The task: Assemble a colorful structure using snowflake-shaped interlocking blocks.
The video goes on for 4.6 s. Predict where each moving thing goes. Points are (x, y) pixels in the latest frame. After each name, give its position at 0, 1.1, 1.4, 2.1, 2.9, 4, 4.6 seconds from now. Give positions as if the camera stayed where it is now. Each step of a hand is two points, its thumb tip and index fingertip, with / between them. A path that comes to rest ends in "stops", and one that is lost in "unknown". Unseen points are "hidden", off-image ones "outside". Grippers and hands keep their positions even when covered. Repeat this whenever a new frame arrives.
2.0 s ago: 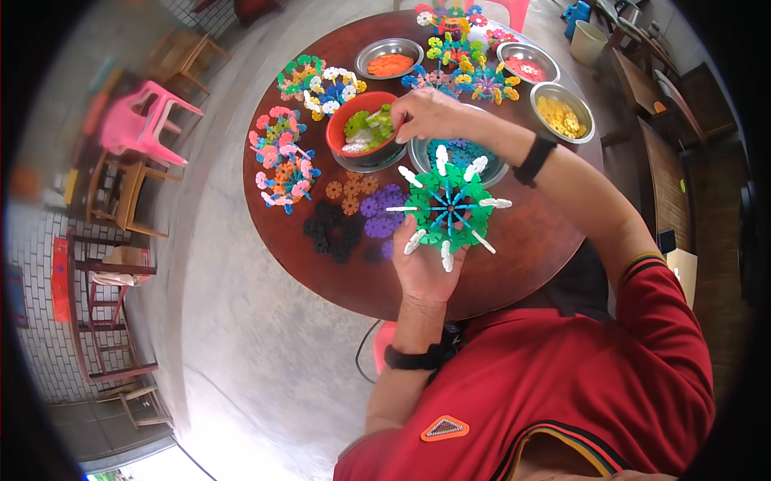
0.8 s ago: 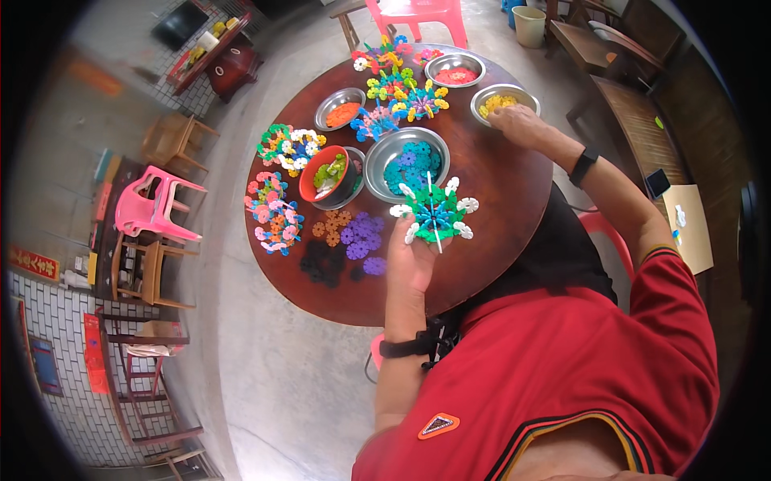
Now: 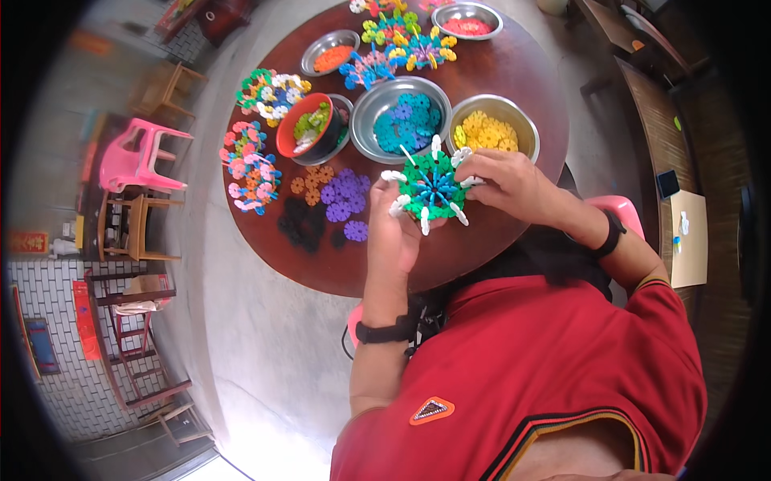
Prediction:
green, blue and white snowflake block structure: (431, 186) (418, 179) (436, 187) (424, 183) (432, 182) (401, 182) (395, 183)
yellow snowflake block: hidden hidden hidden (468, 215) (489, 191) (422, 205) (424, 202)
left hand: (386, 176)/(406, 169) (398, 183)/(394, 178) (404, 183)/(401, 175) (391, 180)/(393, 174) (386, 181)/(427, 159) (382, 189)/(388, 153) (375, 182)/(379, 158)
right hand: (474, 190)/(464, 176) (507, 135)/(497, 123) (500, 138)/(495, 130) (473, 212)/(471, 209) (490, 195)/(484, 188) (429, 199)/(425, 194) (436, 194)/(429, 189)

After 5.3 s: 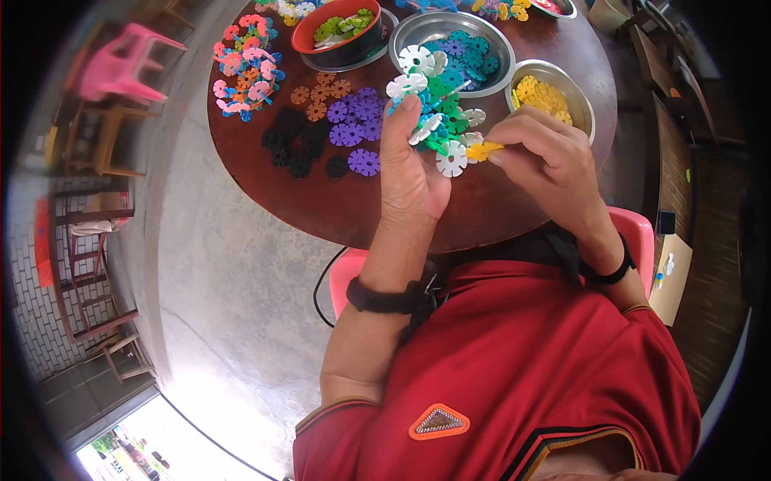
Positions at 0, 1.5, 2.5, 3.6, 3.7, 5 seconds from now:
green, blue and white snowflake block structure: (436, 111) (483, 98) (496, 139) (483, 162) (483, 163) (491, 141)
yellow snowflake block: (482, 152) (505, 125) (524, 143) (474, 114) (476, 116) (480, 100)
left hand: (402, 92)/(424, 73) (471, 125)/(464, 113) (492, 150)/(488, 143) (453, 115)/(448, 121) (457, 118)/(451, 124) (468, 150)/(466, 136)
right hand: (498, 150)/(496, 135) (513, 128)/(518, 122) (529, 133)/(536, 140) (545, 115)/(539, 97) (542, 118)/(535, 99) (515, 127)/(518, 121)

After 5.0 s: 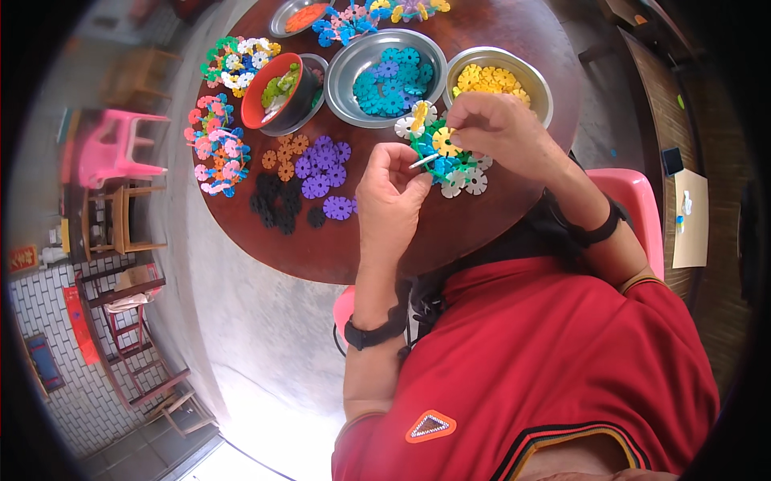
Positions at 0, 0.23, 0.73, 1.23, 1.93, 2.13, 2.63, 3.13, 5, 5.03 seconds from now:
green, blue and white snowflake block structure: (442, 154) (440, 160) (426, 176) (391, 189) (403, 185) (406, 185) (410, 183) (422, 173) (454, 166) (453, 163)
yellow snowflake block: (419, 117) (420, 116) (419, 117) (371, 115) (392, 125) (396, 126) (396, 127) (401, 117) (415, 126) (413, 125)
pale yellow snowflake block: (447, 142) (493, 95) (507, 96) (502, 81) (510, 63) (519, 57) (504, 72) (448, 140) (444, 134) (447, 131)
left hand: (423, 170)/(416, 157) (418, 161)/(406, 156) (398, 154)/(393, 149) (342, 158)/(361, 142) (356, 154)/(361, 151) (356, 153)/(361, 153) (368, 154)/(365, 153) (415, 157)/(400, 155) (426, 164)/(415, 162) (425, 164)/(414, 163)
right hand: (457, 133)/(461, 125) (503, 87)/(503, 80) (513, 84)/(508, 83) (519, 71)/(498, 63) (523, 56)/(506, 48) (532, 54)/(516, 42) (517, 77)/(500, 61) (466, 136)/(459, 127) (460, 130)/(449, 119) (462, 126)/(451, 115)

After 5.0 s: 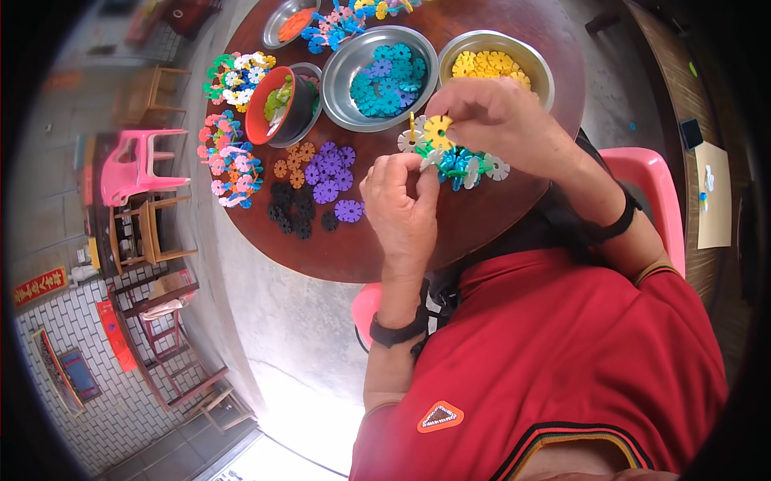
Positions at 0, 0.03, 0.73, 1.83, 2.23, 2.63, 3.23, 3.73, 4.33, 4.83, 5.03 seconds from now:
green, blue and white snowflake block structure: (455, 161) (454, 159) (449, 163) (454, 164) (454, 167) (452, 170) (428, 143) (425, 155) (433, 172) (443, 168) (445, 169)
yellow snowflake block: (412, 125) (410, 124) (404, 132) (416, 122) (420, 125) (420, 126) (405, 105) (387, 112) (399, 126) (405, 121) (408, 120)
pale yellow snowflake block: (438, 132) (441, 129) (440, 144) (446, 145) (455, 151) (451, 154) (426, 122) (392, 117) (407, 121) (419, 120) (420, 122)
left hand: (427, 162)/(416, 162) (427, 162)/(415, 163) (429, 164)/(413, 170) (432, 159)/(422, 160) (439, 163)/(435, 162) (439, 162)/(435, 161) (442, 166)/(436, 159) (415, 162)/(403, 162) (412, 157)/(398, 158) stops
right hand: (454, 126)/(441, 117) (456, 122)/(444, 112) (455, 137)/(437, 122) (459, 136)/(445, 124) (466, 146)/(453, 134) (463, 147)/(447, 136) (433, 108)/(418, 98) (514, 79)/(512, 71) (517, 88)/(524, 77) (456, 118)/(451, 103) (442, 127)/(437, 115)

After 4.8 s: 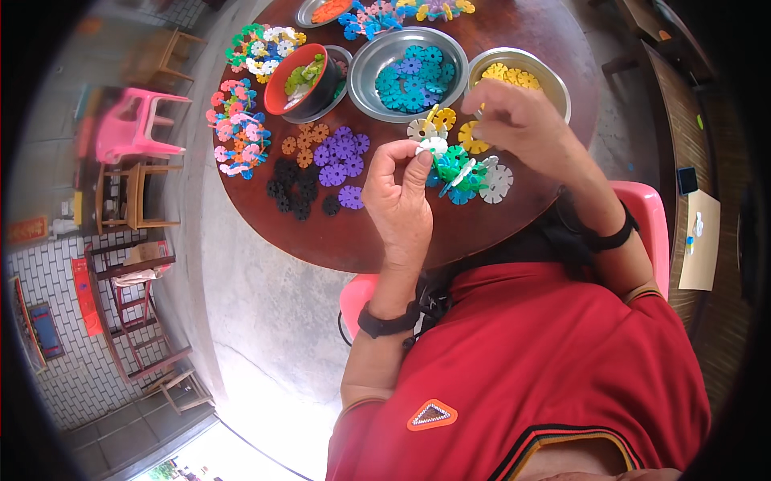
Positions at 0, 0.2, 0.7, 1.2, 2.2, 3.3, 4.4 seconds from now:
green, blue and white snowflake block structure: (459, 168) (461, 169) (459, 168) (457, 166) (462, 165) (449, 152) (461, 144)
yellow snowflake block: (431, 117) (435, 116) (434, 116) (433, 116) (440, 110) (429, 105) (443, 96)
yellow snowflake block: (475, 137) (463, 142) (463, 130) (461, 131) (463, 144) (460, 150) (469, 147)
left hand: (426, 147)/(418, 148) (431, 147)/(421, 149) (433, 148)/(421, 148) (436, 149)/(424, 149) (453, 155)/(443, 151) (444, 161)/(438, 159) (449, 180)/(436, 164)
right hand: (480, 124)/(478, 109) (466, 129)/(463, 117) (467, 116)/(466, 106) (467, 118)/(468, 113) (467, 142)/(471, 127) (465, 143)/(465, 128) (528, 108)/(528, 102)

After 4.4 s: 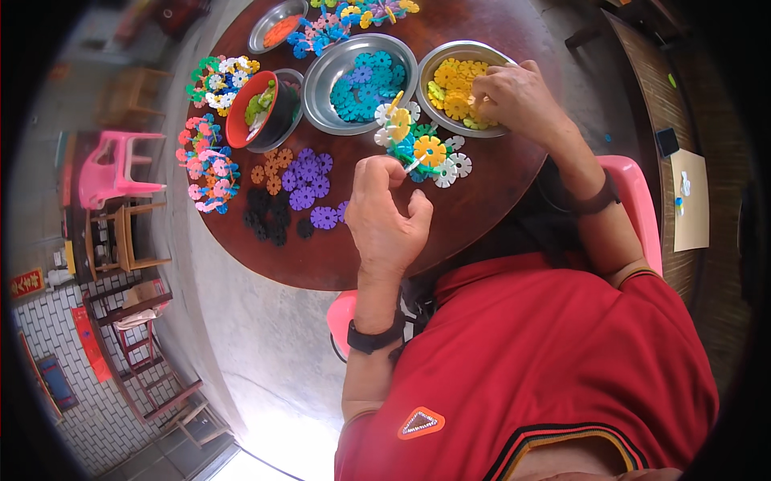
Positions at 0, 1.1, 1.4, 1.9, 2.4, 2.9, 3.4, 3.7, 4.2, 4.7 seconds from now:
green, blue and white snowflake block structure: (420, 149) (413, 148) (410, 155) (414, 172) (418, 168) (416, 164) (415, 165) (420, 169) stops
yellow snowflake block: (395, 103) (388, 101) (381, 102) (372, 125) (377, 126) (379, 115) (382, 115) (392, 116) (394, 121) (399, 121)
pale yellow snowflake block: (399, 124) (385, 119) (385, 126) (388, 120) (385, 117) (382, 131) (382, 128) (393, 128) (398, 136) (396, 136)
yellow snowflake block: (429, 150) (411, 143) (402, 100) (401, 105) (400, 111) (399, 117) (402, 118) (411, 119) (416, 125) (420, 127)
yellow snowflake block: hidden (444, 135) (435, 140) (411, 150) (405, 142) (416, 136) (416, 143) (421, 151) (425, 155) (418, 158)
left hand: (413, 187)/(398, 174) (430, 176)/(421, 173) (400, 164)/(387, 166) (378, 161)/(371, 166) (391, 163)/(379, 167) (401, 165)/(388, 166) (401, 165)/(387, 166) (404, 166)/(394, 164) stops
right hand: (488, 98)/(487, 92) (456, 120)/(454, 114) (446, 124)/(434, 117) (416, 132)/(411, 128) (416, 128)/(410, 120) (425, 127)/(417, 117) (423, 128)/(413, 120) (426, 140)/(425, 135) (432, 148)/(446, 150) (426, 153)/(440, 155)

